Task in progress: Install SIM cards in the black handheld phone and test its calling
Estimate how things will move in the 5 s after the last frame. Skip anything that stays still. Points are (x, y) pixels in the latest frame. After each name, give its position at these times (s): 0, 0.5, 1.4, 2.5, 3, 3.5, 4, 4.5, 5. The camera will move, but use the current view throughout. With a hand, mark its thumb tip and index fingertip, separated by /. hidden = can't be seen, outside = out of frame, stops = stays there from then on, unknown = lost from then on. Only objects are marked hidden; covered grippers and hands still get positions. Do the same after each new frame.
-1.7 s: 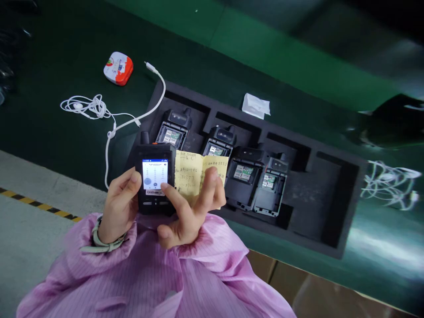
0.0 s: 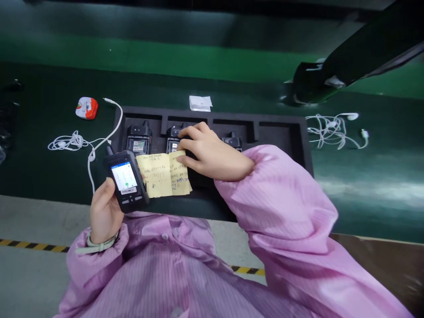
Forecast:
black handheld phone: (127, 181) (108, 192) (111, 184) (134, 202) (140, 192) (123, 183) (119, 179) (121, 180) (124, 180)
yellow handwritten paper note: (164, 174) (176, 141) (178, 156) (183, 170) (185, 173) (176, 170) (174, 170) (174, 170) (180, 173)
left hand: (114, 177)/(120, 183) (88, 182)/(105, 179) (92, 177)/(110, 173) (119, 191)/(144, 187) (125, 182)/(147, 179) (111, 176)/(131, 175) (101, 170)/(125, 168) (103, 172)/(129, 170) (105, 169)/(131, 171)
right hand: (179, 157)/(178, 155) (185, 167)/(186, 175) (179, 179)/(179, 171) (177, 157)/(174, 156) (171, 168)/(174, 160) (177, 176)/(170, 157) (178, 176)/(171, 158) (177, 173)/(171, 156) (179, 171)/(167, 154)

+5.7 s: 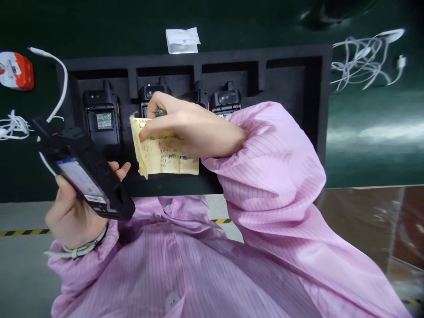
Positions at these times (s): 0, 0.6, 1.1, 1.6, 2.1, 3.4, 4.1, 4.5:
black handheld phone: (86, 174) (104, 160) (91, 170) (93, 171) (86, 174) (90, 174) (80, 176) (78, 180)
yellow handwritten paper note: (164, 148) (158, 150) (153, 157) (151, 156) (149, 157) (150, 156) (145, 160) (142, 162)
left hand: (50, 168)/(89, 161) (75, 153)/(103, 142) (64, 159)/(93, 154) (65, 164)/(90, 142) (60, 164)/(82, 155) (60, 163)/(90, 156) (50, 167)/(76, 149) (55, 165)/(77, 158)
right hand: (165, 135)/(146, 141) (162, 139)/(132, 139) (160, 150)/(123, 125) (161, 143)/(127, 119) (163, 142)/(129, 117) (163, 141)/(130, 122) (162, 131)/(129, 118) (165, 130)/(129, 121)

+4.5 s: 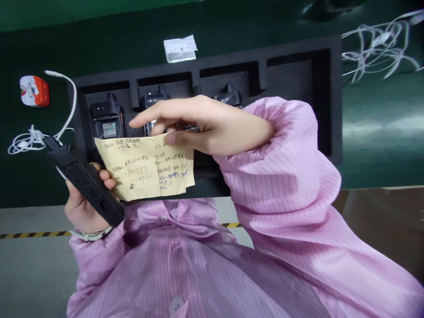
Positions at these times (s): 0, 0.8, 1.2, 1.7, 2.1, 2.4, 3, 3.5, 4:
black handheld phone: (88, 185) (88, 186) (87, 186) (92, 186) (99, 186) (99, 186) (97, 184) (102, 182) (88, 206)
yellow handwritten paper note: (146, 167) (148, 167) (147, 166) (149, 168) (151, 167) (151, 167) (151, 168) (149, 167) (153, 139)
left hand: (68, 172)/(87, 165) (69, 177)/(87, 165) (71, 173)/(88, 166) (71, 172)/(93, 167) (72, 173)/(97, 168) (73, 172)/(96, 167) (73, 172)/(97, 167) (77, 173)/(100, 167) (55, 214)/(87, 189)
right hand: (164, 137)/(131, 130) (165, 139)/(131, 130) (167, 135)/(132, 129) (166, 135)/(134, 130) (161, 138)/(134, 135) (161, 137)/(134, 133) (163, 136)/(134, 133) (162, 135)/(133, 132) (166, 124)/(149, 124)

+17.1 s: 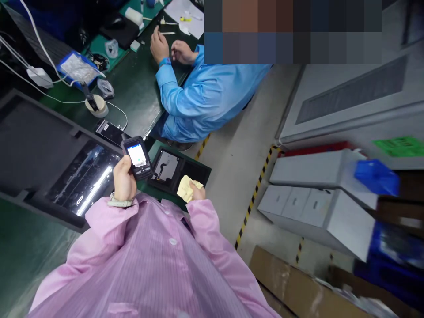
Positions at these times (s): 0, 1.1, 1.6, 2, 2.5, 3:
black handheld phone: (138, 158) (132, 184) (115, 125) (117, 112) (114, 113) (109, 121)
yellow handwritten paper note: (188, 188) (175, 169) (140, 156) (168, 178) (159, 185) (152, 175)
left hand: (130, 152)/(133, 160) (121, 181)/(125, 178) (102, 115)/(109, 120) (104, 101)/(115, 112) (104, 105)/(113, 116) (97, 114)/(102, 117)
right hand: (191, 176)/(190, 176) (173, 167)/(165, 153) (137, 148)/(131, 125) (160, 164)/(163, 165) (155, 171)/(158, 171) (152, 163)/(154, 161)

